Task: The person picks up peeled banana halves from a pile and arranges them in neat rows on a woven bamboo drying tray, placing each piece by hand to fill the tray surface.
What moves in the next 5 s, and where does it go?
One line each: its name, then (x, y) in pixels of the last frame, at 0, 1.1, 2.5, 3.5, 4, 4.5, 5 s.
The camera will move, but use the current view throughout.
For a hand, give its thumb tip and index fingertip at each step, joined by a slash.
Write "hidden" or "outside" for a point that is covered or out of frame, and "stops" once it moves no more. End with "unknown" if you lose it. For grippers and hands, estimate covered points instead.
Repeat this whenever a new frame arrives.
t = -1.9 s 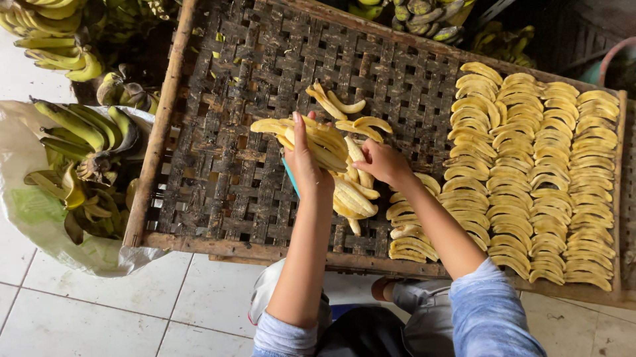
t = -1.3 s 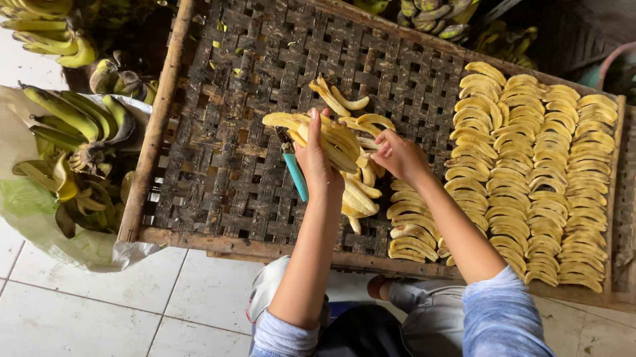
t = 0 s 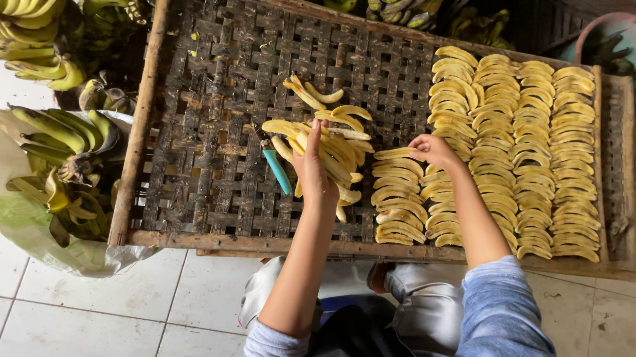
bunch of peeled banana slices: (320, 147) (343, 148) (349, 133) (342, 146) (341, 146) (345, 132) (354, 125)
peeled banana slice: hidden hidden (370, 121) (405, 118) (403, 147) hidden hidden
left hand: (314, 124)/(315, 121) (346, 128)/(344, 116) (320, 119)/(355, 103) (303, 136)/(335, 121) (303, 134)/(335, 120) (301, 133)/(342, 107) (326, 124)/(362, 103)
right hand: (406, 152)/(405, 146) (366, 141)/(360, 143) (379, 141)/(381, 119) (409, 112)/(400, 115) (402, 140)/(399, 140) (380, 133)/(383, 127) (372, 151)/(382, 140)

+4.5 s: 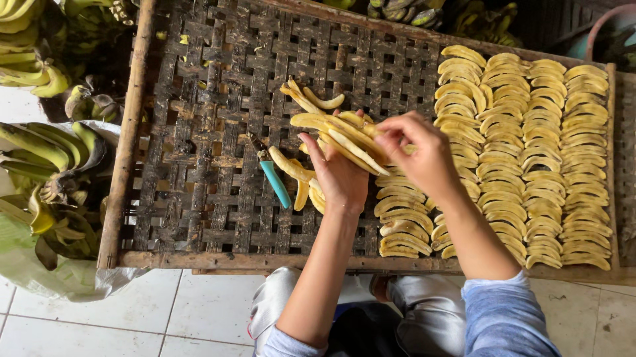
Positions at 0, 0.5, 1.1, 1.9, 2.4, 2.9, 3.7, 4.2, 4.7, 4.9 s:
bunch of peeled banana slices: (345, 138) (354, 129) (340, 143) (339, 143) (341, 140) (344, 125) (333, 137) (334, 138) (341, 138) (340, 138)
peeled banana slice: hidden (369, 138) (407, 129) (403, 136) stops
peeled banana slice: hidden hidden hidden hidden hidden (355, 140) (400, 119) (405, 126) stops
left hand: (299, 140)/(341, 111) (325, 130)/(363, 107) (294, 136)/(332, 118) (293, 134)/(334, 117) (297, 131)/(337, 113) (302, 136)/(346, 103) (288, 137)/(324, 112) (290, 134)/(326, 116) (298, 131)/(335, 113) (320, 126)/(337, 113)
right hand: (382, 138)/(385, 132) (374, 157)/(384, 146) (411, 133)/(409, 125) (404, 131)/(402, 126) (397, 111)/(393, 105) (360, 160)/(365, 142) (407, 123)/(407, 116) (415, 129)/(416, 120) (403, 109)/(401, 103) (367, 136)/(366, 120)

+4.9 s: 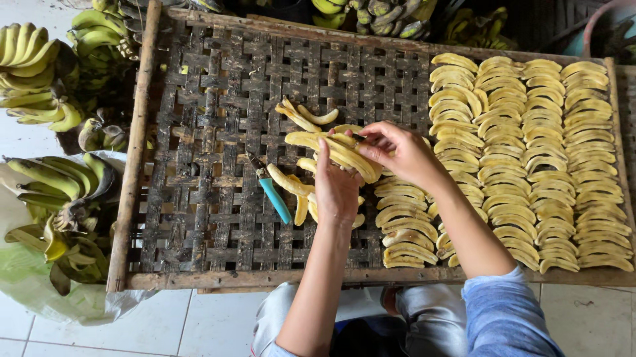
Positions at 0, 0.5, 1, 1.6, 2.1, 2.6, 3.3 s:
bunch of peeled banana slices: (338, 153) (339, 145) (341, 159) (334, 162) (341, 161) (376, 182) (366, 174)
peeled banana slice: (350, 143) (347, 149) (399, 120) (399, 129) (399, 130) hidden hidden
peeled banana slice: hidden hidden hidden hidden hidden (363, 127) (406, 125)
left hand: (317, 143)/(333, 129) (313, 146)/(340, 129) (311, 151)/(336, 140) (301, 155)/(329, 144) (309, 152)/(339, 143) (356, 154)/(372, 158) (346, 153)/(353, 155)
right hand: (364, 150)/(362, 134) (350, 166)/(360, 145) (399, 114)/(389, 118) (397, 123)/(394, 121) (387, 114)/(384, 110) (366, 123)/(361, 123) (397, 121)/(398, 116)

